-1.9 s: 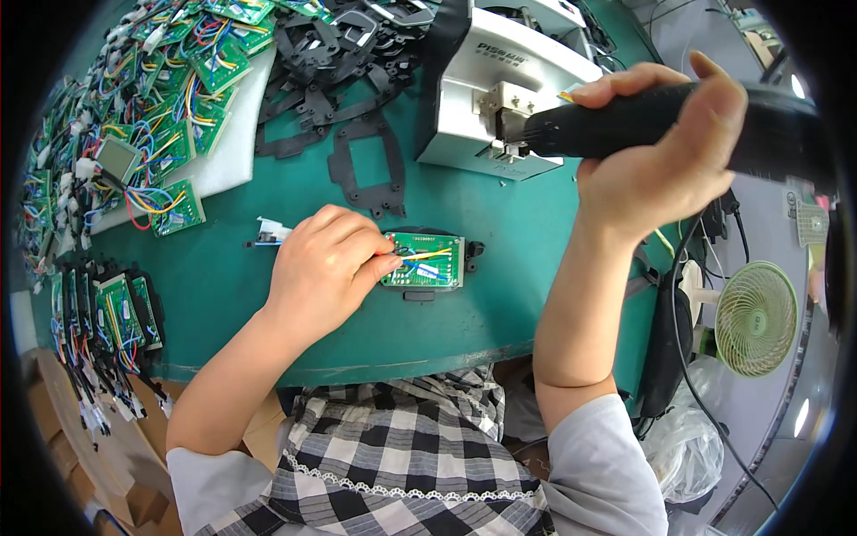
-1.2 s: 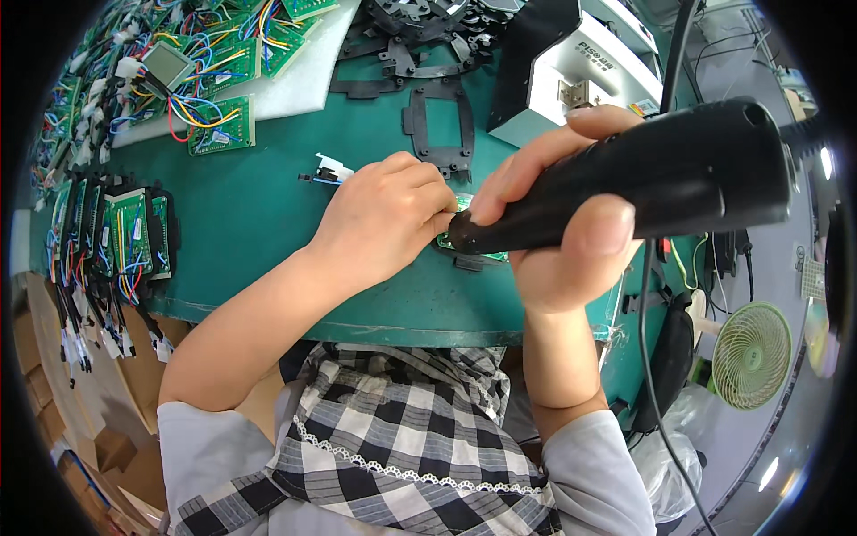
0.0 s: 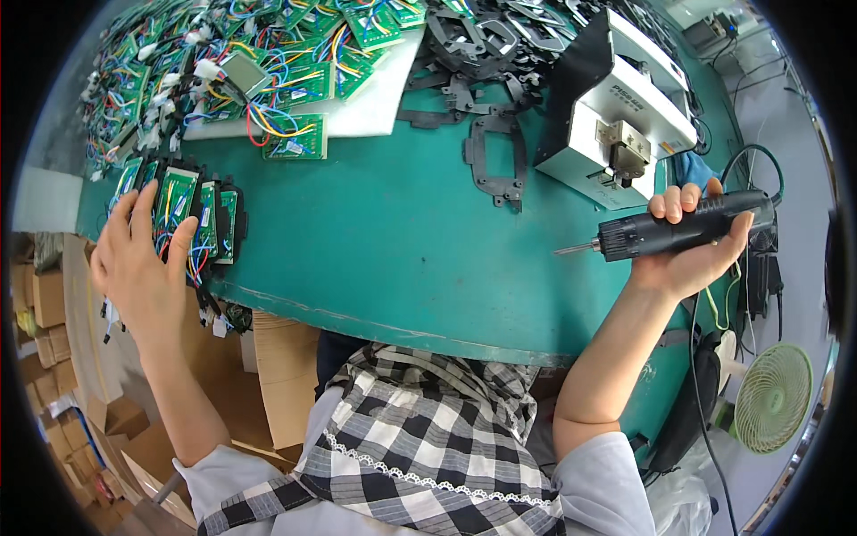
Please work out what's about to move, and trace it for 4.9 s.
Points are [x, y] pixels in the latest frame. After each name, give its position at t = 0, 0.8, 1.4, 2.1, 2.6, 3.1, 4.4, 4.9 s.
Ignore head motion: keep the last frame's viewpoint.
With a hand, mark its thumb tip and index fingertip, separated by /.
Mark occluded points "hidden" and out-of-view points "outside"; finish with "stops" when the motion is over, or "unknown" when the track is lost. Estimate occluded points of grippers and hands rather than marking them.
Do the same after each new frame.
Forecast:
black electric screwdriver: [683, 225] [680, 239] [677, 234] [696, 240] [750, 190] [726, 238] [698, 230] [703, 267]
green circuit board on black bracket: [174, 204] [227, 214] stops
green circuit board with wires: [295, 137] [295, 137] [302, 130] [506, 274] [504, 229] [518, 256] [523, 262] [535, 264]
black plastic bracket: hidden [465, 170] [541, 269] [541, 269] [541, 269] [541, 269] [534, 264] [546, 266]
left hand: [180, 217]/[154, 179] [447, 140]/[445, 128] [276, 148]/[285, 101] [478, 307]/[516, 259] [473, 257]/[485, 202] [492, 281]/[501, 230] [504, 294]/[516, 242] [539, 279]/[541, 251]
right hand: [751, 221]/[711, 179] [741, 237]/[710, 194] [736, 235]/[706, 193] [759, 248]/[728, 203] [798, 183]/[765, 132] [780, 245]/[742, 177] [712, 233]/[690, 179] [771, 308]/[748, 214]

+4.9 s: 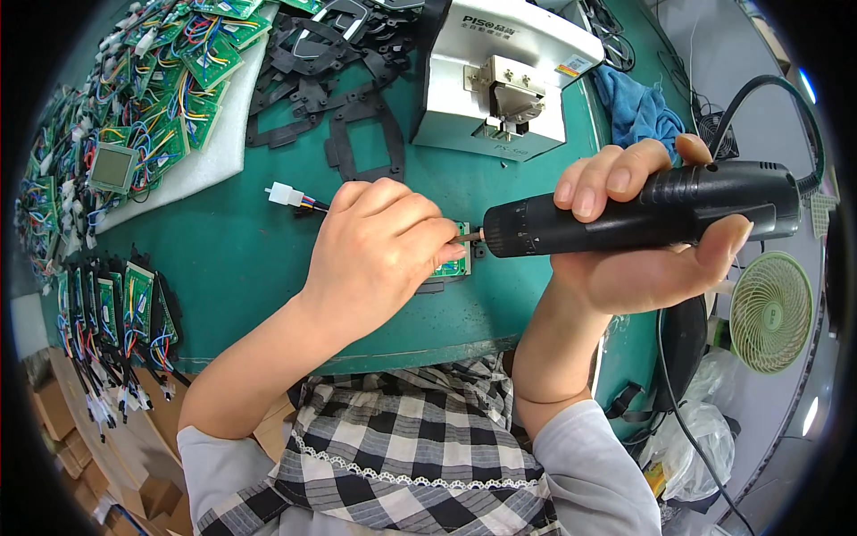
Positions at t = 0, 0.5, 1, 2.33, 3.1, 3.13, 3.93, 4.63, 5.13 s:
black electric screwdriver: [640, 210] [630, 203] [635, 181] [679, 96] [622, 182] [619, 180] [682, 98] [537, 83] [484, 65]
green circuit board with wires: [435, 252] [431, 251] [429, 253] [425, 250] [419, 223] [420, 223] [433, 238] stops
black plastic bracket: [435, 257] [433, 256] [432, 256] [430, 253] [420, 228] [420, 228] [435, 239] [423, 243] [420, 247]
left hand: [450, 263]/[440, 234] [456, 285]/[436, 238] [423, 291]/[412, 225] [399, 291]/[386, 226] [394, 263]/[374, 211] [394, 263]/[374, 210] [397, 274]/[393, 226] [395, 270]/[393, 233] [394, 263]/[396, 226]
right hand: [748, 245]/[691, 128] [738, 224]/[665, 110] [685, 190]/[626, 103] [782, 88]/[702, 21] [654, 190]/[604, 106] [648, 187]/[603, 107] [785, 98]/[707, 28] [577, 63]/[494, 25] [387, 122]/[402, 43]

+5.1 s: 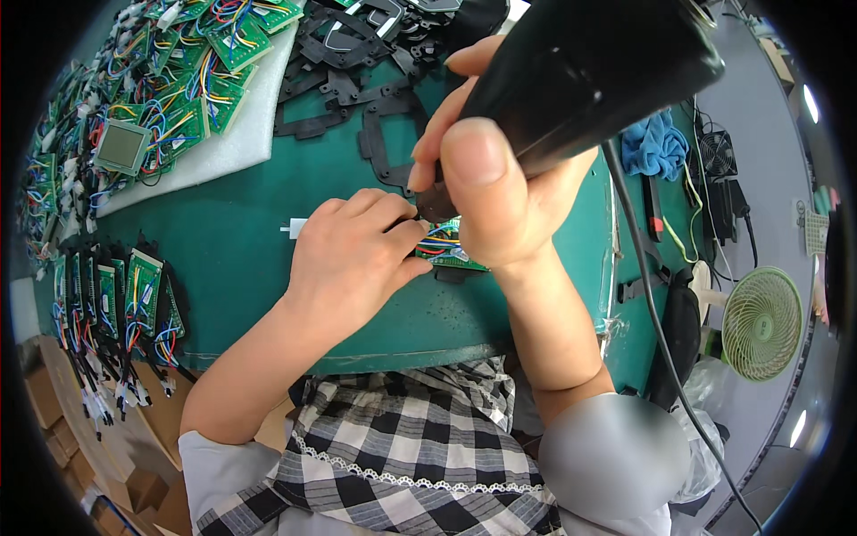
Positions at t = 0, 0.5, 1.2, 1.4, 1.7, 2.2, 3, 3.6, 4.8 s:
black electric screwdriver: [562, 94] [697, 113] [585, 190] [574, 193] [571, 224] [647, 183] [623, 181] [621, 164] [616, 176]
green circuit board with wires: [450, 244] [452, 244] [448, 241] [446, 244] [447, 238] [428, 240] [112, 280] stops
black plastic bracket: [450, 249] [455, 248] [449, 248] [446, 251] [448, 248] [428, 246] hidden hidden hidden
black plastic bracket: hidden hidden hidden hidden hidden hidden hidden [292, 19] [421, 252]
left hand: [414, 264]/[419, 227] [410, 248]/[411, 230] [410, 237]/[407, 228] [413, 237]/[405, 230] [414, 235]/[409, 233] [406, 281]/[399, 215] [308, 60]/[324, 29] [262, 37]/[270, 25] [135, 152]/[124, 111]
right hand: [496, 136]/[470, 53] [776, 97]/[714, 47] [591, 229]/[551, 95] [536, 252]/[522, 106] [583, 274]/[529, 114] [734, 182]/[686, 122] [694, 174]/[646, 131] [678, 151]/[624, 120] [681, 160]/[635, 133]

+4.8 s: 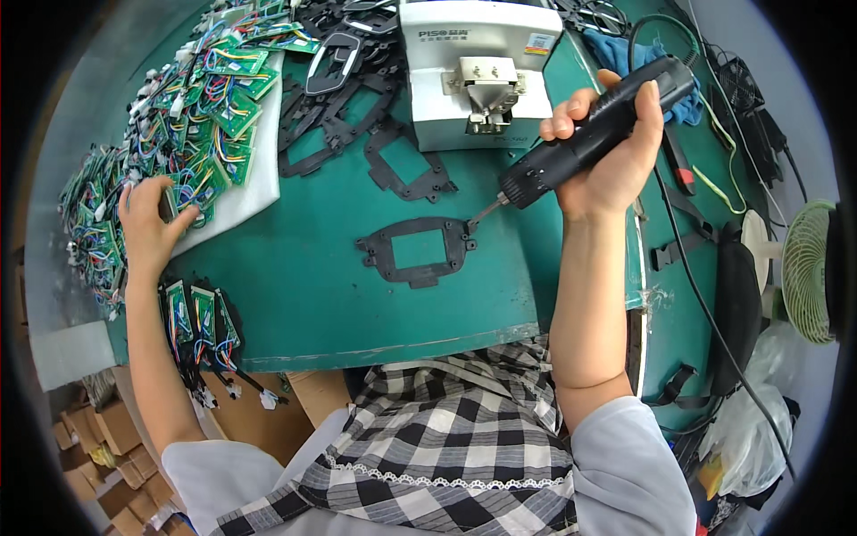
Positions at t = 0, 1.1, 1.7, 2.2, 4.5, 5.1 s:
black electric screwdriver: [596, 131] [602, 137] [469, 115] [449, 117] [553, 112] [532, 127]
green circuit board with LCD and wires: [161, 204] [330, 180] [398, 203] [395, 208] [427, 249] [424, 248]
left hand: [182, 209]/[163, 181] [317, 214]/[313, 167] [335, 182]/[347, 181] [359, 241]/[343, 173] [419, 282]/[404, 242] [420, 284]/[406, 244]
right hand: [657, 90]/[603, 79] [667, 96]/[612, 81] [417, 199]/[433, 125] [411, 192]/[428, 130] [528, 116]/[518, 54] [466, 176]/[477, 83]

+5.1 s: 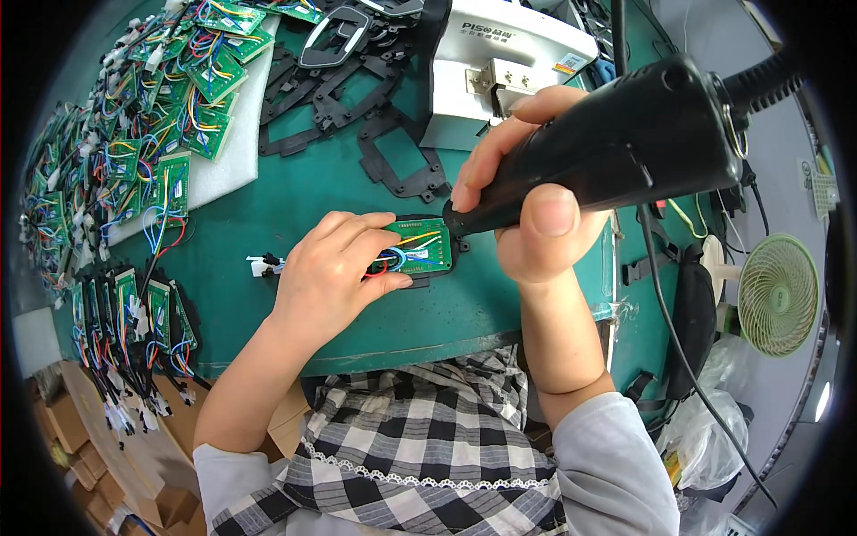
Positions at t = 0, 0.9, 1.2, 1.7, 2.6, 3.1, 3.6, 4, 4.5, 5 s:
black electric screwdriver: [596, 150] [663, 106] [610, 179] [604, 207] [633, 167] [652, 78] [500, 86] [425, 77] [672, 82] [638, 80]
left hand: [401, 284]/[390, 241] [397, 282]/[378, 224] [397, 279]/[376, 221] [395, 280]/[378, 221] [388, 279]/[379, 224] [395, 283]/[386, 237] [395, 281]/[391, 239] [397, 278]/[389, 241] [401, 274]/[385, 242] [387, 249]/[379, 237]
right hand: [554, 189]/[526, 88] [733, 83]/[665, 22] [638, 196]/[584, 96] [634, 237]/[593, 121] [710, 178]/[640, 80] [732, 44]/[669, 5] [564, 58]/[460, 16] [364, 137]/[368, 56] [774, 72]/[697, 8] [737, 47]/[647, 1]

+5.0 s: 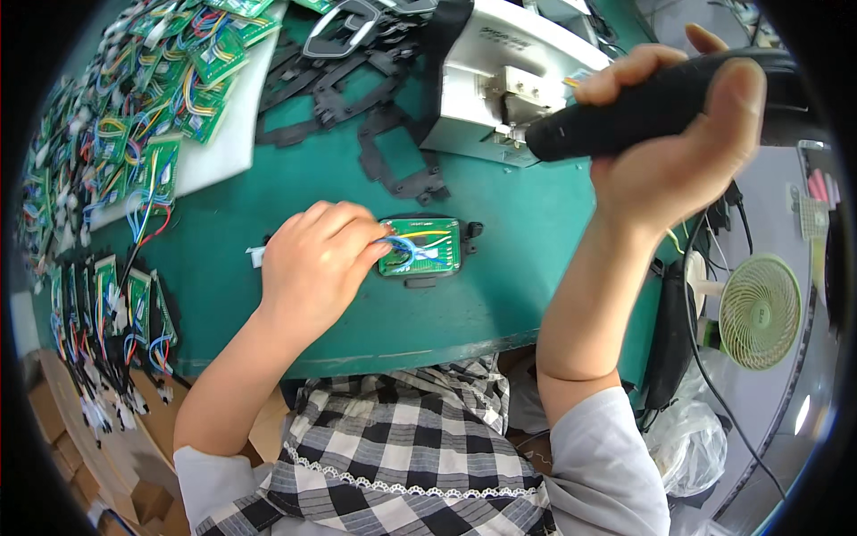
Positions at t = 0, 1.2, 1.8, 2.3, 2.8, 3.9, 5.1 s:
black electric screwdriver: [656, 107] [543, 165] [586, 169] [588, 173] [599, 175] [615, 180] [715, 110]
green circuit board with LCD and wires: [419, 247] [416, 239] [86, 265] [85, 294] stops
black plastic bracket: [422, 251] [417, 247] [87, 272] hidden hidden hidden hidden
black plastic bracket: hidden hidden hidden hidden [359, 8] [421, 260] [421, 260]
green circuit board with wires: [159, 173] [159, 173] [159, 173] hidden hidden [165, 166] [389, 237]
left hand: [382, 250]/[375, 237] [396, 256]/[392, 226] [101, 282]/[74, 257] [264, 124]/[242, 109] [323, 23]/[342, 11] [180, 197]/[144, 164] [372, 276]/[361, 223]
right hand: [757, 92]/[672, 32] [638, 141]/[542, 65] [664, 145]/[607, 92] [668, 152]/[610, 100] [671, 159]/[621, 107] [685, 171]/[641, 123] [738, 81]/[696, 53]

